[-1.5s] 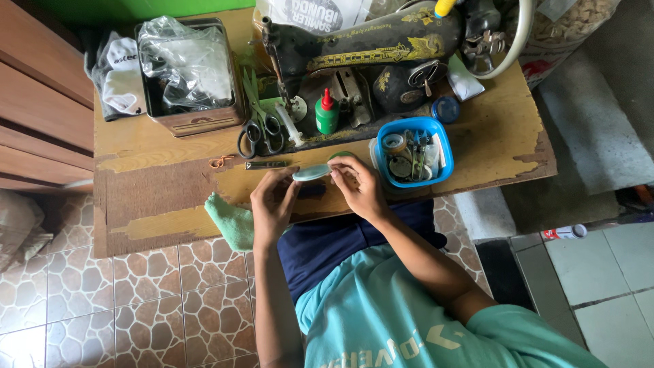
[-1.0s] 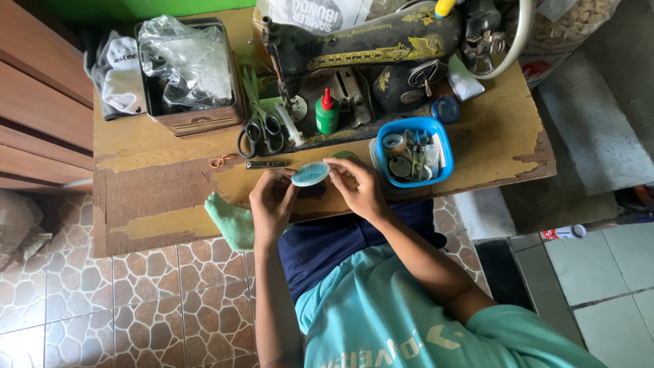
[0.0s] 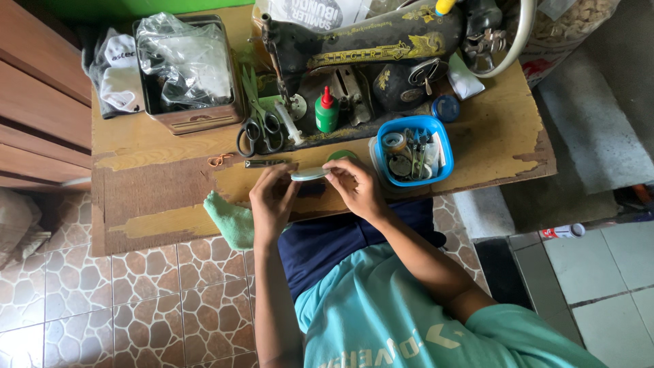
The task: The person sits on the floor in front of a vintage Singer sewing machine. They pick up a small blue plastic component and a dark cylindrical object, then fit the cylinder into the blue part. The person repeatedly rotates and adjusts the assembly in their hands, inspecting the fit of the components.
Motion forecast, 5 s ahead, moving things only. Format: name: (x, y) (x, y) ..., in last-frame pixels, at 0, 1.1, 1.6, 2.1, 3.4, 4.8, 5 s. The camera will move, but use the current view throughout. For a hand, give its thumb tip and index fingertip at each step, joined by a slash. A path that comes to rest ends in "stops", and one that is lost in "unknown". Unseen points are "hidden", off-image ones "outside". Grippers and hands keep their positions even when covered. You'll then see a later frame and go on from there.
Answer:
left hand: (298, 181)/(292, 166) (297, 180)/(296, 170) (297, 182)/(295, 175) (298, 180)/(293, 173) (299, 183)/(296, 159) (307, 185)/(298, 158) (310, 186)/(298, 154)

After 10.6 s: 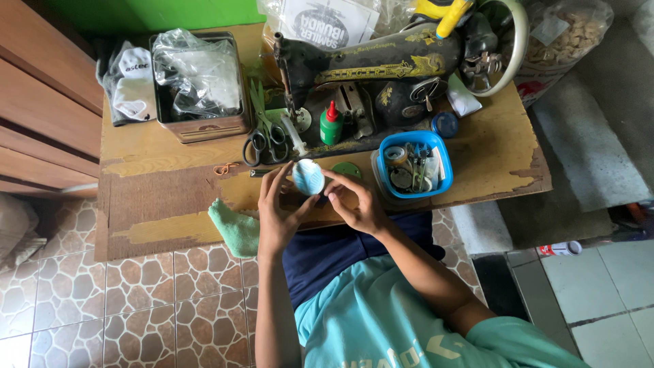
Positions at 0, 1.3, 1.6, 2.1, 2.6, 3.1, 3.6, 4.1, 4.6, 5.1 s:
round blue plastic needle case: (308, 177) (308, 177) (308, 177) (314, 179) (315, 180) (313, 179) (313, 181) (312, 178) (319, 185) (322, 185)
left hand: (316, 199)/(291, 162) (316, 198)/(292, 164) (315, 198)/(292, 166) (320, 204)/(295, 166) (322, 205)/(299, 167) (322, 202)/(299, 167) (322, 202)/(300, 175) (320, 199)/(298, 168) (325, 209)/(303, 170) (304, 190)/(294, 170)

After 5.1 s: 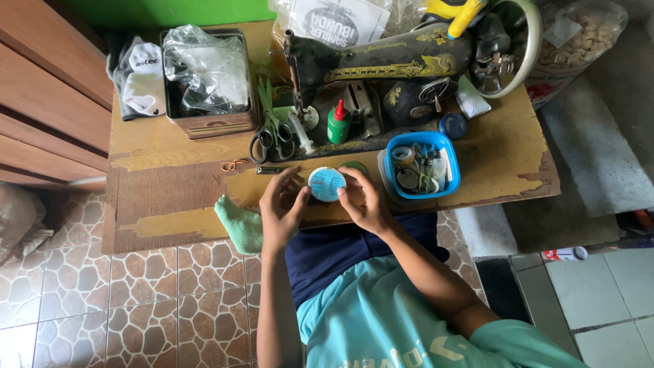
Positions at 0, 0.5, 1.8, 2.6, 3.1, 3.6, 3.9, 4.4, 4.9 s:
left hand: (309, 188)/(300, 168) (298, 186)/(298, 170) (296, 188)/(297, 170) (301, 190)/(297, 168) (300, 189)/(297, 169) (294, 189)/(295, 170) (292, 191)/(295, 170) stops

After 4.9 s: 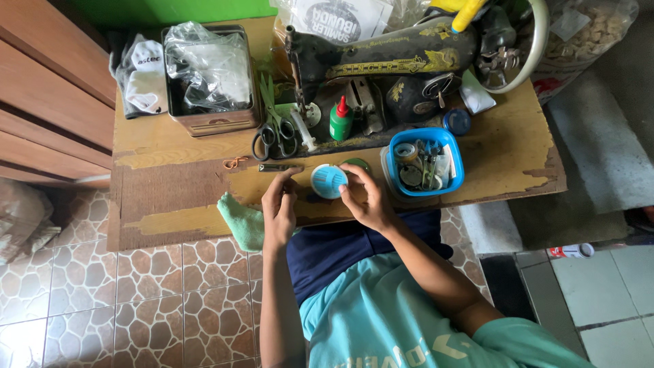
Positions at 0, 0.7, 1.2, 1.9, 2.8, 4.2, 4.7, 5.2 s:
left hand: (291, 193)/(300, 172) (290, 194)/(298, 173) (295, 191)/(299, 172) (292, 195)/(300, 176) (294, 195)/(300, 178) (328, 203)/(311, 166) stops

